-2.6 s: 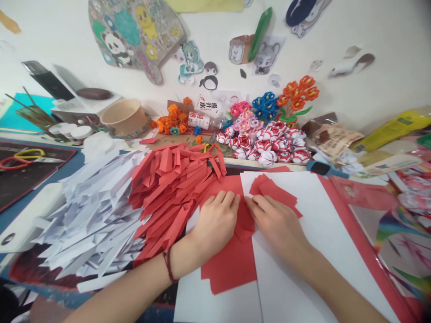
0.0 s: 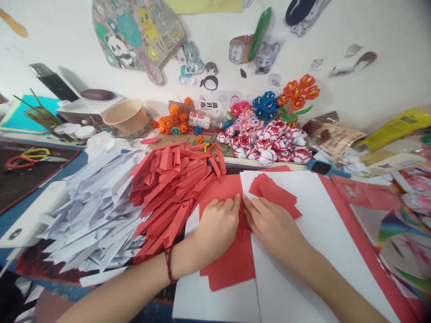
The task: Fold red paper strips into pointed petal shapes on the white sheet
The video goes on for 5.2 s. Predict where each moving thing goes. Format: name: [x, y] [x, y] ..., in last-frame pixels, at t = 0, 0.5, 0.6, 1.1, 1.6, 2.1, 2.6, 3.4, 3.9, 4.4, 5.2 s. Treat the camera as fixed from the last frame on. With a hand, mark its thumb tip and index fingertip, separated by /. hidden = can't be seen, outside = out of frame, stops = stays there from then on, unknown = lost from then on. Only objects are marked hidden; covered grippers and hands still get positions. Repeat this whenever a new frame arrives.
left hand: [228, 216]/[238, 195] [228, 214]/[238, 196] [228, 214]/[238, 197] [229, 215]/[239, 197] [229, 215]/[240, 195] [228, 216]/[239, 195] [227, 217]/[239, 195] [224, 219]/[236, 198] [226, 219]/[237, 199] [224, 223]/[234, 200] [232, 202]/[228, 208]
right hand: [251, 210]/[244, 199] [254, 213]/[244, 197] [256, 213]/[244, 197] [260, 215]/[244, 197] [260, 215]/[244, 197] [263, 218]/[248, 202] [257, 213]/[252, 209] [257, 215]/[245, 198] [259, 217]/[243, 198] [254, 217]/[242, 197] [251, 212]/[242, 198]

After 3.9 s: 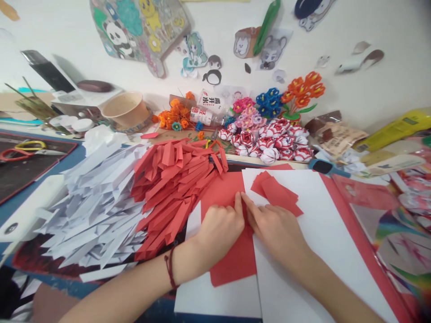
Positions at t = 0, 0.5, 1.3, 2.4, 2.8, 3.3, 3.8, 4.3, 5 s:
red paper strip: [245, 215] [245, 214] [244, 217] [242, 194] [244, 197] [242, 195] [243, 194] [244, 197] [245, 198]
left hand: [228, 217]/[239, 197] [226, 220]/[236, 198] [234, 200]/[230, 206] [230, 192]/[229, 195] [226, 194]/[230, 197] [228, 189]/[234, 189] [229, 188]/[238, 188] [234, 192]/[234, 194] [235, 194]/[234, 195]
right hand: [261, 215]/[245, 196] [256, 215]/[244, 194] [253, 210]/[244, 196] [258, 189]/[257, 193] [252, 196]/[254, 197] [254, 191]/[251, 191] [258, 189]/[251, 189] [262, 194]/[248, 188] [257, 194]/[250, 191]

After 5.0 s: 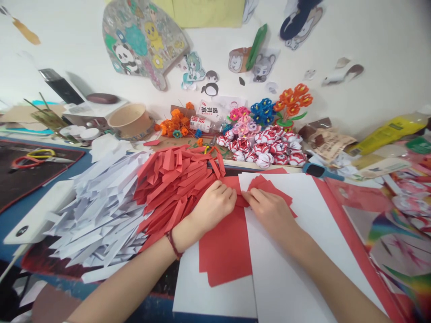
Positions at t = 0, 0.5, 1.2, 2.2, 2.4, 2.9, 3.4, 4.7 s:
red paper strip: [240, 200] [241, 201] [240, 200] [243, 201] [240, 199] [241, 203] [240, 210] [245, 191]
right hand: [252, 196]/[245, 194] [254, 198]/[248, 199] [254, 201]/[246, 199] [253, 201]/[243, 194] [254, 200]/[245, 196] [250, 195]/[249, 200] [247, 202]/[248, 207] [249, 198]/[248, 196]

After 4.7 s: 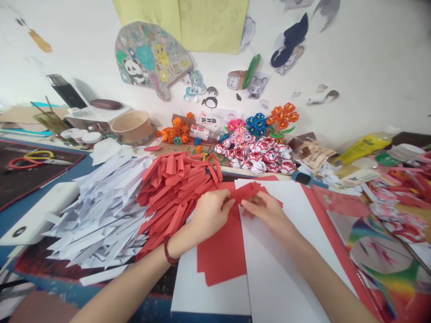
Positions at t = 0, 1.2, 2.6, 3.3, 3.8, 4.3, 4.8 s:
red paper strip: [241, 195] [235, 207] [238, 209] stops
left hand: [230, 200]/[227, 208] [224, 199]/[229, 203] [229, 207]/[232, 208] [233, 210]/[230, 212] [232, 212]/[228, 214] [230, 211]/[228, 213] [228, 209]/[229, 209]
right hand: [244, 201]/[244, 200] [247, 203]/[244, 205] [248, 207]/[243, 210] [246, 206]/[243, 208] [248, 208]/[243, 207] stops

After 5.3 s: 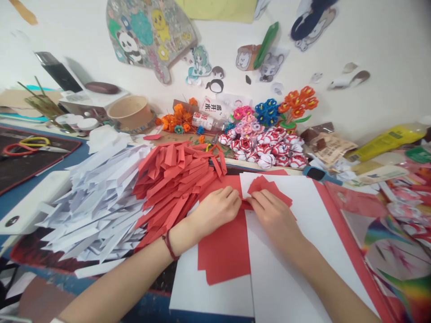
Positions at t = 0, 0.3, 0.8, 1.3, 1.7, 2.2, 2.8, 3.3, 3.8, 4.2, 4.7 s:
left hand: [232, 202]/[232, 206] [234, 205]/[232, 208] [233, 205]/[231, 208] [231, 205]/[231, 207] [235, 203]/[232, 207] [239, 202]/[233, 198] [239, 202]/[236, 203] [248, 206]/[243, 211] [236, 199]/[241, 207] [237, 198]/[237, 203] [238, 208]/[235, 210]
right hand: [256, 202]/[251, 206] [254, 205]/[251, 209] [254, 206]/[251, 213] [259, 205]/[250, 203] [253, 205]/[250, 204] [250, 201]/[250, 205] [247, 203]/[250, 204] [250, 204]/[249, 208] [252, 205]/[253, 209] [256, 201]/[250, 205] [259, 206]/[255, 212]

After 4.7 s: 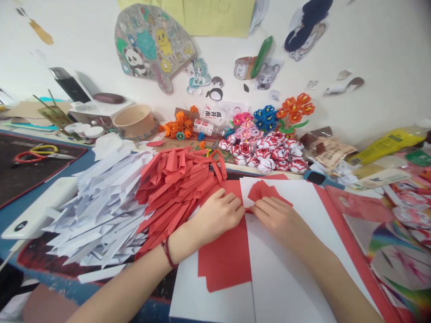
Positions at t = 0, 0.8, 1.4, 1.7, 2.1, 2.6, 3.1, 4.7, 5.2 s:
red paper strip: [247, 210] [245, 210] [249, 212] [247, 207] [246, 205] [231, 187] hidden hidden hidden
red paper strip: [274, 194] [274, 194] [274, 194] [274, 194] [274, 194] [271, 205] [270, 200] [255, 225] [254, 234]
left hand: [238, 213]/[235, 214] [236, 211]/[234, 214] [236, 212]/[236, 218] [231, 207]/[231, 214] [229, 205]/[226, 213] [219, 193]/[216, 200] [203, 188]/[203, 194] [233, 207]/[234, 211] unknown
right hand: [259, 211]/[255, 217] [255, 209]/[252, 212] [255, 211]/[253, 216] [263, 208]/[256, 211] [262, 203]/[257, 207] [266, 199]/[267, 203] [263, 201]/[270, 188] [256, 205]/[248, 196] [246, 219]/[247, 211]

